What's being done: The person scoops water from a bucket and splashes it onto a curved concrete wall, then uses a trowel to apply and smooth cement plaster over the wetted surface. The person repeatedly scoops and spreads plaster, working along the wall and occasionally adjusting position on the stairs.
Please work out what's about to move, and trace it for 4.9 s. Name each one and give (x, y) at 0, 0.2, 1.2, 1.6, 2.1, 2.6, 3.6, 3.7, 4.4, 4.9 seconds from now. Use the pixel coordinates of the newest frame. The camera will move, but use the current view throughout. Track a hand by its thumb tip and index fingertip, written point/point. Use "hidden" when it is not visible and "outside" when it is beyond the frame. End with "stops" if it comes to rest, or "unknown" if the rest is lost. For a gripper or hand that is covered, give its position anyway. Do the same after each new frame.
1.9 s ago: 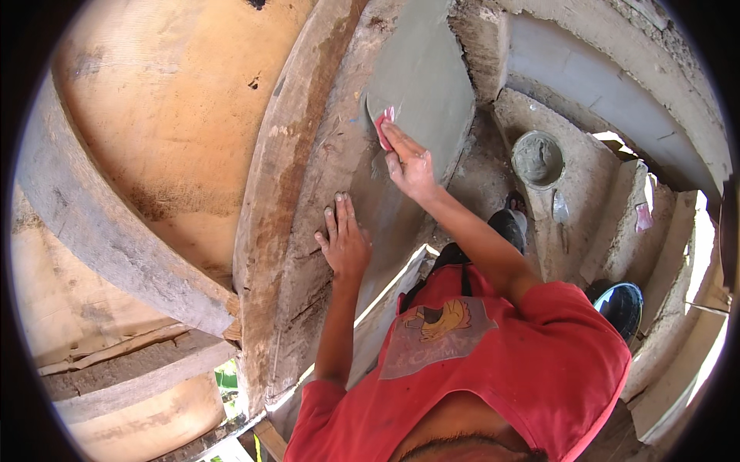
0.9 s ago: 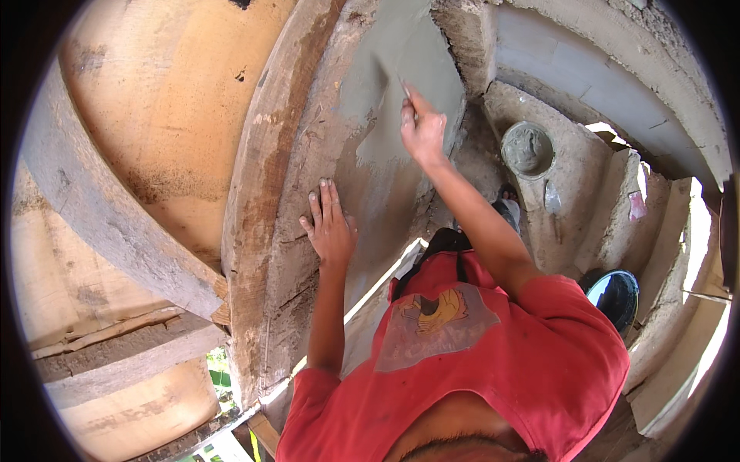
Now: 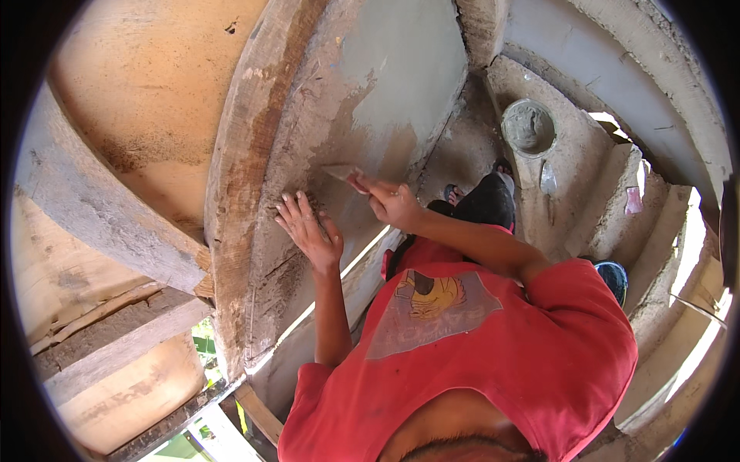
small pointed trowel with red grip: (350, 177) (347, 164) (539, 144) (539, 144) (539, 144) (539, 144) hidden hidden hidden hidden
dark blue bucket with yellow handle: (608, 284) (608, 284) (608, 284) (608, 284) (605, 287) (588, 228) (459, 200) (454, 205) (458, 225) (447, 234)
left hand: (320, 215)/(299, 192) (327, 213)/(305, 191) (361, 185)/(326, 164) (545, 234)/(544, 210) (588, 276)/(591, 262) (566, 229)/(564, 232) (432, 237)/(415, 230) (428, 244)/(408, 248) (483, 265)/(478, 258) (467, 263)/(466, 258)
right hand: (372, 196)/(360, 174) (370, 195)/(356, 176) (558, 228)/(561, 227) (595, 327)/(599, 341) (574, 315)/(573, 311) (594, 276)/(592, 269) (518, 184)/(511, 177) (513, 183)/(506, 177) (451, 223)/(452, 225) (347, 154)/(331, 170)

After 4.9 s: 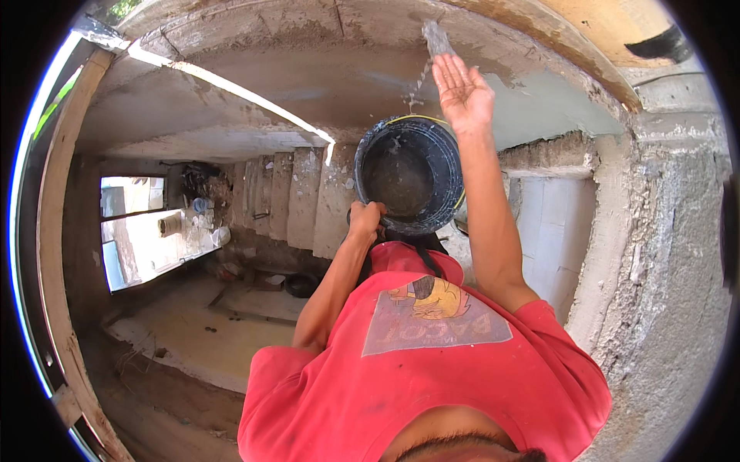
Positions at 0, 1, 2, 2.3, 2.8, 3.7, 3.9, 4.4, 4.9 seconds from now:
dark blue bucket with yellow handle: (409, 174) (425, 166) (434, 154) (436, 149) (439, 157) (440, 164) (437, 163) (416, 162) (399, 170)
left hand: (381, 208)/(378, 205) (392, 200)/(389, 198) (409, 182)/(408, 180) (408, 183)/(405, 180) (408, 187)/(408, 187) (411, 191)/(410, 191) (408, 190)/(407, 190) (390, 197)/(385, 194) (381, 204)/(380, 201)
right hand: (473, 73)/(452, 61) (429, 162)/(419, 166) (482, 89)/(464, 80) (446, 136)/(435, 137) (513, 86)/(496, 72) (460, 141)/(448, 143) (439, 161)/(426, 166) (421, 132)/(411, 137) (413, 53)/(388, 49)

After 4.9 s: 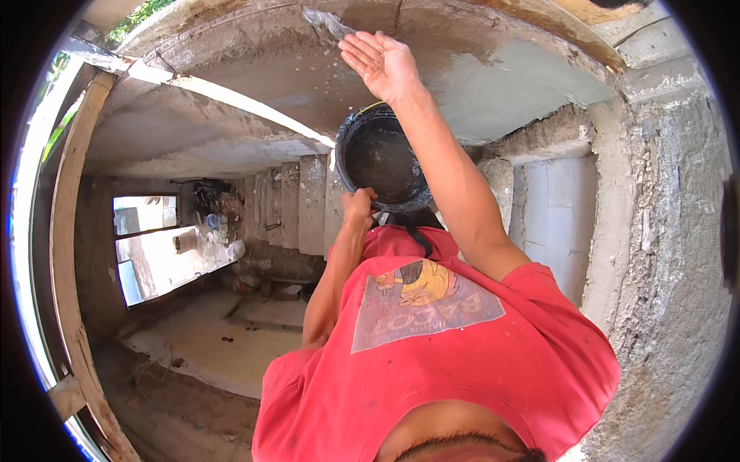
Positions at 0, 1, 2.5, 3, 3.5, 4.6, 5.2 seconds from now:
dark blue bucket with yellow handle: (386, 157) (378, 150) (349, 151) (349, 154) (346, 155) stops
left hand: (372, 193)/(372, 191) (364, 189)/(363, 187) (346, 191)/(346, 189) stops
right hand: (381, 43)/(359, 44) (388, 129)/(381, 138) (358, 134)/(356, 144) (295, 49)/(285, 58) (325, 100)/(310, 109) (293, 64)/(283, 74) (278, 37)/(261, 47)

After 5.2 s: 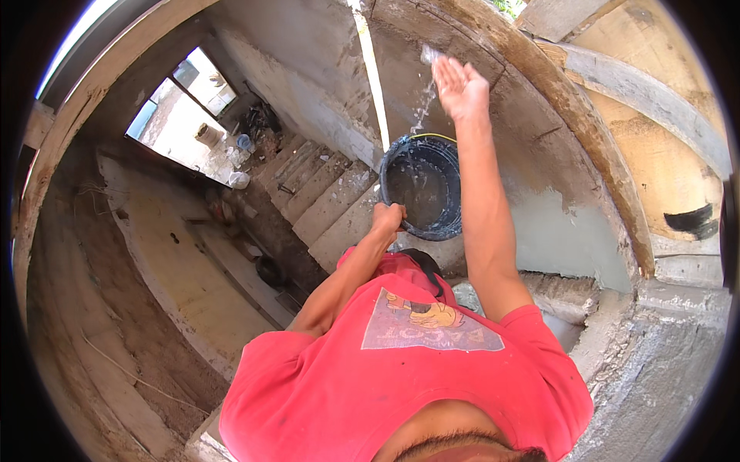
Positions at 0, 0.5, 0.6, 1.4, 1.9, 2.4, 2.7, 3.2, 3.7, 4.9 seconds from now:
dark blue bucket with yellow handle: (427, 187) (431, 189) (431, 187) (436, 193) (433, 194) (428, 193) (431, 192) (427, 193) (440, 199) (446, 208)
left hand: (402, 211)/(402, 210) (404, 215)/(403, 214) (404, 214)/(403, 213) (407, 218)/(405, 215) (405, 216)/(405, 217) (408, 217)/(407, 215) (407, 214)/(407, 214) (406, 218)/(405, 216) (413, 223)/(402, 216) (412, 227)/(407, 224)
right hand: (468, 71)/(449, 64) (433, 192)/(425, 198) (433, 193)/(422, 196) (437, 200)/(426, 201) (491, 140)/(480, 135) (471, 144)/(455, 135) (468, 145)/(455, 143) (454, 136)/(438, 130) (447, 199)/(438, 202) (449, 209)/(438, 204)

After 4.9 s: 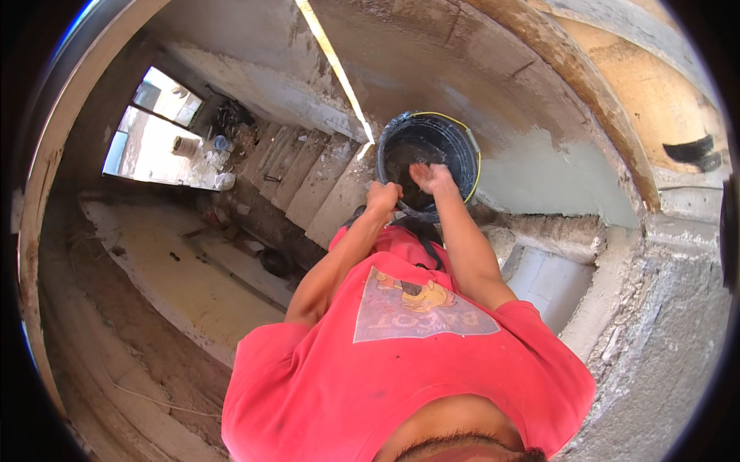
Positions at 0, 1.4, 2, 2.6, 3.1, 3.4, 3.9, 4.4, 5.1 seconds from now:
dark blue bucket with yellow handle: (429, 165) (447, 180) (444, 194) (442, 185) (420, 168) (417, 170) (429, 175) (453, 203) (463, 209)
left hand: (397, 192)/(392, 189) (413, 197)/(412, 195) (411, 208)/(409, 204) (408, 203)/(404, 200) (391, 192)/(388, 189) (385, 197)/(381, 196) (392, 196)/(390, 191) (416, 210)/(415, 205) (425, 211)/(423, 206)
right hand: (433, 165)/(421, 162) (458, 173)/(450, 171) (555, 140)/(546, 125) (453, 168)/(441, 161) (429, 163)/(419, 164) (414, 166)/(401, 165) (433, 170)/(423, 168) (551, 184)/(546, 168) (452, 212)/(444, 206)

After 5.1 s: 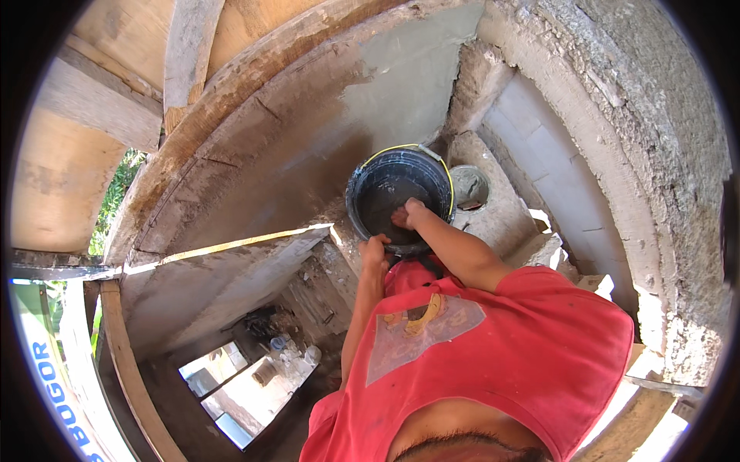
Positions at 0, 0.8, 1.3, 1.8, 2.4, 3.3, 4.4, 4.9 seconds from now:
dark blue bucket with yellow handle: (400, 200) (402, 191) (410, 182) (414, 179) (414, 185) (418, 188) (442, 165) (447, 157)
left hand: (385, 239)/(382, 236) (387, 230)/(385, 228) (394, 221)/(389, 219) (396, 218)/(396, 218) (397, 224)/(393, 222) (400, 227)/(397, 222) (419, 199)/(418, 198) (425, 188)/(423, 189)
right hand: (406, 202)/(397, 208) (403, 178)/(399, 186) (445, 21)/(435, 21) (414, 182)/(408, 187) (467, 28)/(455, 26) (480, 58)/(468, 52) (451, 139)/(441, 141) (505, 64)/(489, 56)

